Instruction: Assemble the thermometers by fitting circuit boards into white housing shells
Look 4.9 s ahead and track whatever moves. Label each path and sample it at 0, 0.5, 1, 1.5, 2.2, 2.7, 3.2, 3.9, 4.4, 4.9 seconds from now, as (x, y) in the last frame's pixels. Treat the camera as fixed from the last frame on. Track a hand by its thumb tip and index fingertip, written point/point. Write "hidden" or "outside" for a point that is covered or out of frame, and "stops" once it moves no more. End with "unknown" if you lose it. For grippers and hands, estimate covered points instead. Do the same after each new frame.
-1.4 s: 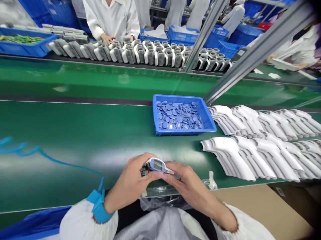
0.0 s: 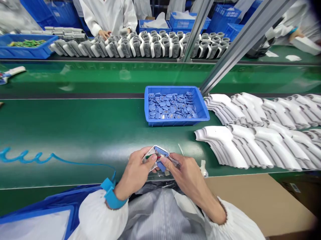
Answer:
thermometer body with circuit board and display: (160, 157) (163, 155) (149, 153) (159, 154) (160, 171) (155, 163) (148, 162) (116, 137) (106, 133) (141, 134)
white housing shell: (219, 137) (195, 146) (169, 157) (159, 160) (157, 171) (150, 166) (150, 162) (114, 142) (107, 133) (144, 137)
left hand: (160, 154)/(161, 155) (160, 155)/(161, 154) (158, 157)/(159, 151) (160, 166)/(155, 152) (150, 176)/(152, 157) (159, 169)/(154, 163) (157, 164)/(156, 160) (114, 146)/(110, 135) (111, 130)/(111, 130) (147, 139)/(147, 131)

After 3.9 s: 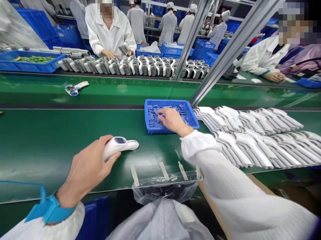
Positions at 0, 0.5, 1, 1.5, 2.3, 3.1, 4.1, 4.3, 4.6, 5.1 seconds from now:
thermometer body with circuit board and display: (121, 143) (113, 139) (146, 139) (154, 143) (155, 160) (144, 154) (124, 80) stops
white housing shell: (118, 148) (113, 139) (148, 141) (154, 144) (155, 162) (144, 156) (124, 80) stops
thermometer body with circuit board and display: (76, 88) (76, 88) (76, 88) (76, 88) (76, 88) (76, 88) (133, 80) (139, 79) (165, 106) (161, 149)
left hand: (119, 151)/(115, 141) (119, 136)/(116, 137) (151, 143)/(150, 136) (152, 148)/(154, 145) (146, 140)/(139, 153) (135, 134)/(136, 147) unknown
right hand: (158, 118)/(157, 116) (156, 119)/(157, 118) (160, 124)/(153, 125) (157, 141)/(152, 141) (152, 164)/(150, 159) (142, 162)/(144, 164) unknown

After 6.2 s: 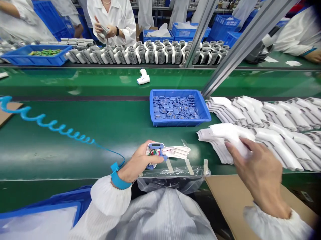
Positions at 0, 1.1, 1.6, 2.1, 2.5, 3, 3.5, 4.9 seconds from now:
thermometer body with circuit board and display: (166, 151) (162, 156) (159, 155) (163, 152) (163, 148) (153, 154) (143, 154) (153, 161)
white housing shell: (228, 135) (198, 150) (188, 156) (163, 159) (160, 154) (150, 161) (146, 154) (154, 158)
left hand: (163, 158)/(162, 150) (161, 160)/(160, 153) (162, 161)/(164, 151) (167, 165)/(166, 152) (160, 159)/(158, 145) (161, 163)/(161, 161) (154, 157)/(153, 150) (149, 159)/(145, 142)
right hand: (227, 142)/(236, 138) (206, 159)/(209, 149) (198, 163)/(199, 152) (167, 164)/(166, 154) (166, 156)/(163, 153) (145, 139)/(154, 153) (143, 131)/(150, 148) (165, 158)/(154, 167)

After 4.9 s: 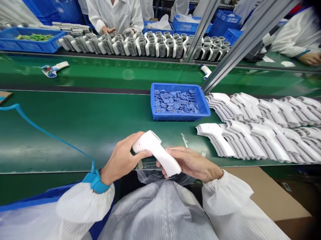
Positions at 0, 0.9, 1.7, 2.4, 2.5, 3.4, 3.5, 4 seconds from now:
thermometer body with circuit board and display: (156, 151) (161, 147) (165, 149) (167, 150) (166, 144) (155, 147) (154, 147) (156, 138)
white housing shell: (156, 149) (119, 121) (121, 121) (142, 133) (161, 147) (153, 150) (152, 150) (154, 142)
left hand: (150, 150)/(146, 134) (140, 139)/(141, 138) (116, 125)/(106, 116) (125, 136)/(123, 127) (139, 145)/(141, 134) (157, 152)/(156, 148) (157, 150)/(158, 148) (161, 145)/(156, 142)
right hand: (167, 149)/(155, 158) (166, 151)/(165, 161) (170, 153)/(165, 157) (173, 146)/(164, 163) (175, 146)/(164, 162) (155, 125)/(160, 144) (154, 124)/(160, 143) (160, 116)/(160, 133)

